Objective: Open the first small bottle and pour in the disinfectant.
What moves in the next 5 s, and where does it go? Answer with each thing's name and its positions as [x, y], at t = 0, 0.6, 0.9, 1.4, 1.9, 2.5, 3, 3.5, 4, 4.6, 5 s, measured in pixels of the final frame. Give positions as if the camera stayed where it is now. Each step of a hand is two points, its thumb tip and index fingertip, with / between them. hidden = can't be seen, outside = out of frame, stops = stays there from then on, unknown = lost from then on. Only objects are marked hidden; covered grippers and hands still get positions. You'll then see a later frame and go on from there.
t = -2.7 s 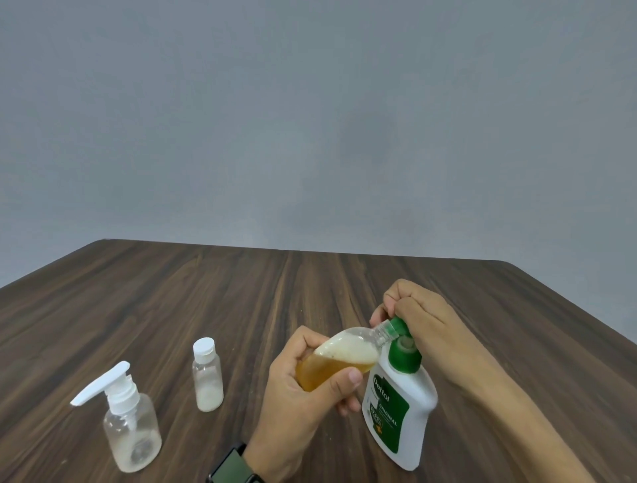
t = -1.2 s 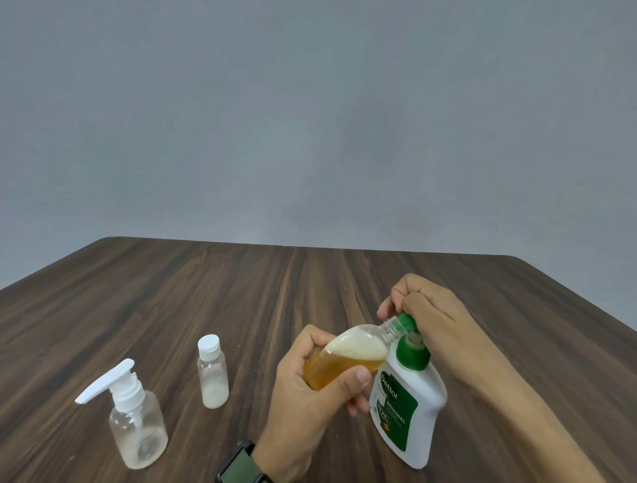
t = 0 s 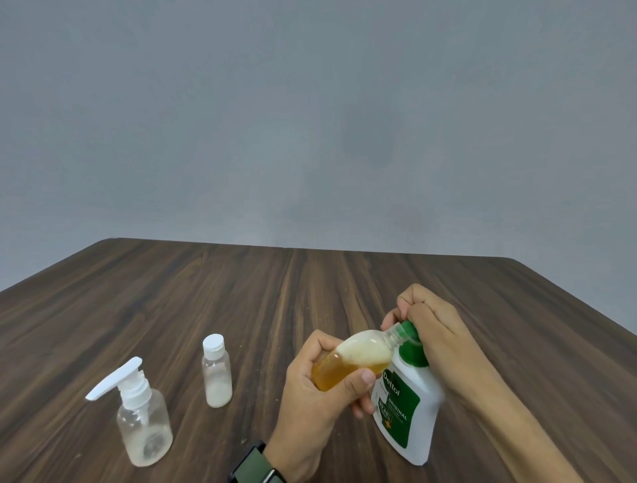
left hand: [381, 380]/[357, 354] [391, 385]/[362, 356] [392, 386]/[366, 357] [390, 383]/[364, 356] [380, 378]/[363, 349] [375, 376]/[357, 353] [378, 382]/[366, 358] [392, 387]/[373, 357] [393, 387]/[375, 355] [382, 380]/[370, 352] [393, 375]/[373, 351]
right hand: [403, 306]/[397, 325] [404, 303]/[398, 322] [405, 301]/[396, 319] [406, 297]/[399, 315] [403, 297]/[395, 314] [403, 295]/[396, 313] [405, 300]/[398, 317] [404, 294]/[400, 313] [405, 297]/[401, 315] [407, 297]/[405, 316] [403, 288]/[395, 311]

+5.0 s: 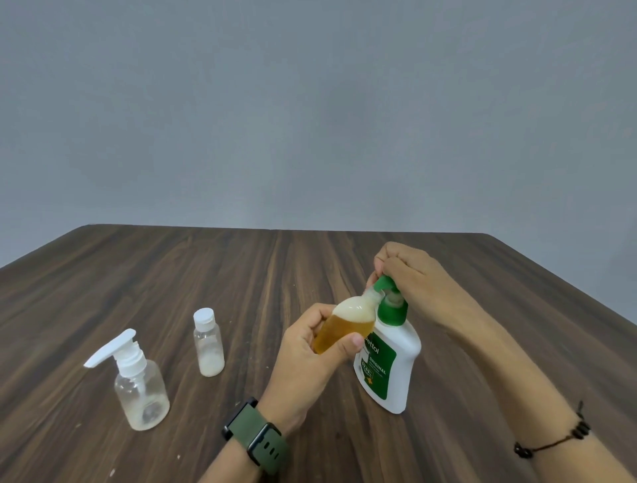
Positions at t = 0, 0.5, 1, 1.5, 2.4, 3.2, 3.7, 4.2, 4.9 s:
small oval bottle of amber liquid: [347, 322] [260, 316] [249, 326] [250, 331] [257, 334] [248, 333] [251, 333] [256, 332] [260, 326]
green bottle cap: hidden [312, 346] [303, 339] [262, 289] [248, 300] [246, 293] [240, 295] [240, 307] [259, 287]
white Dettol pump bottle: [387, 355] [338, 370] stops
left hand: [371, 333]/[354, 314] [282, 319]/[272, 306] [273, 327]/[262, 319] [279, 331]/[270, 319] [284, 331]/[276, 317] [272, 338]/[275, 313] [278, 333]/[275, 314] [281, 334]/[274, 315] [288, 334]/[268, 301]
right hand: [381, 257]/[373, 278] [312, 271]/[308, 274] [313, 329]/[311, 327] [278, 285]/[253, 272] [251, 282]/[259, 284] [234, 252]/[268, 271] [255, 292]/[242, 285] [239, 279]/[282, 297] [257, 276]/[277, 282]

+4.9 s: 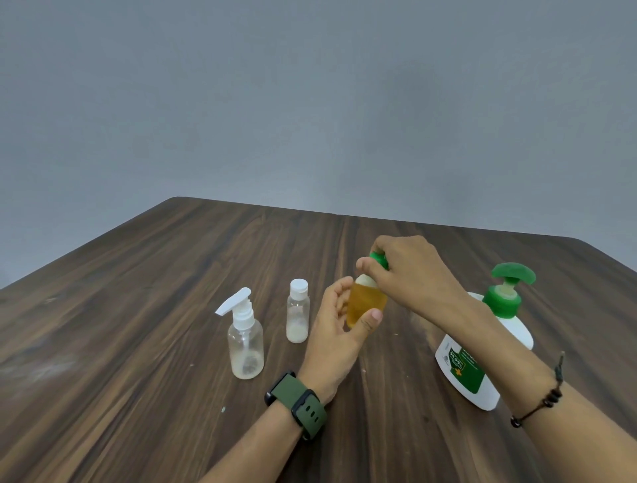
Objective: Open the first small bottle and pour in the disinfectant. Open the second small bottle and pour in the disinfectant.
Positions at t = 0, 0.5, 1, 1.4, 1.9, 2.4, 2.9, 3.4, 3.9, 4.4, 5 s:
green bottle cap: [378, 261] [370, 268] [367, 271] [369, 273] stops
small clear cylindrical bottle: [298, 319] [298, 319] [298, 319] [298, 319] [307, 309] [339, 319] [351, 326] [364, 331] [355, 339] [345, 321] [377, 318]
white bottle cap: [299, 288] [299, 288] [299, 288] [299, 288] [315, 280] [335, 285] [357, 290] [367, 307] [376, 323] [385, 337] [389, 361]
left hand: [392, 312]/[362, 279] [368, 317]/[351, 274] [346, 301]/[342, 258] [315, 294]/[286, 251] [326, 303]/[324, 292] [353, 307]/[358, 309] [374, 315]/[376, 306] [391, 319]/[390, 301] [383, 317]/[395, 327] [355, 301]/[368, 306] [367, 306]/[383, 287]
right hand: [354, 254]/[372, 262] [354, 263]/[365, 263] [344, 274]/[362, 264] [303, 266]/[307, 256] [303, 275]/[313, 275] [343, 295]/[329, 296] [343, 289]/[339, 291] [379, 295]/[364, 306] [391, 287]/[383, 292] [387, 331]/[375, 324] [399, 333]/[386, 335]

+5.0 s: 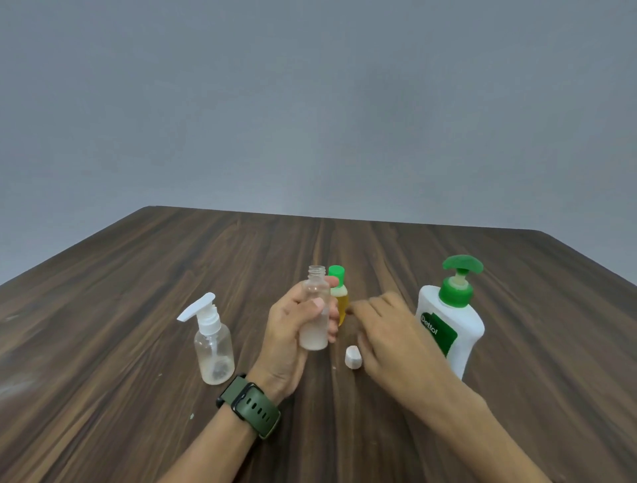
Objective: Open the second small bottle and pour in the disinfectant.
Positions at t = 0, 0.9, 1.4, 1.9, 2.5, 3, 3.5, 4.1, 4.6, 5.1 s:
small clear cylindrical bottle: [315, 312] [414, 300] [416, 299] [412, 297] [415, 298] [413, 299] [412, 300] [414, 306] [415, 309] [415, 304]
white Dettol pump bottle: [447, 331] [446, 338] [449, 339] [448, 339] [448, 341] [447, 343] stops
left hand: [326, 304]/[344, 285] [438, 306]/[430, 266] [440, 307]/[429, 260] [430, 319]/[407, 285] [435, 318]/[413, 285] stops
right hand: [361, 329]/[351, 331] [445, 243]/[428, 276] [453, 245]/[434, 280] [450, 256]/[449, 266] [452, 254]/[458, 267] [450, 252]/[459, 268] [449, 252]/[458, 269] [451, 265]/[458, 268] [449, 266]/[459, 267] [454, 259]/[461, 271]

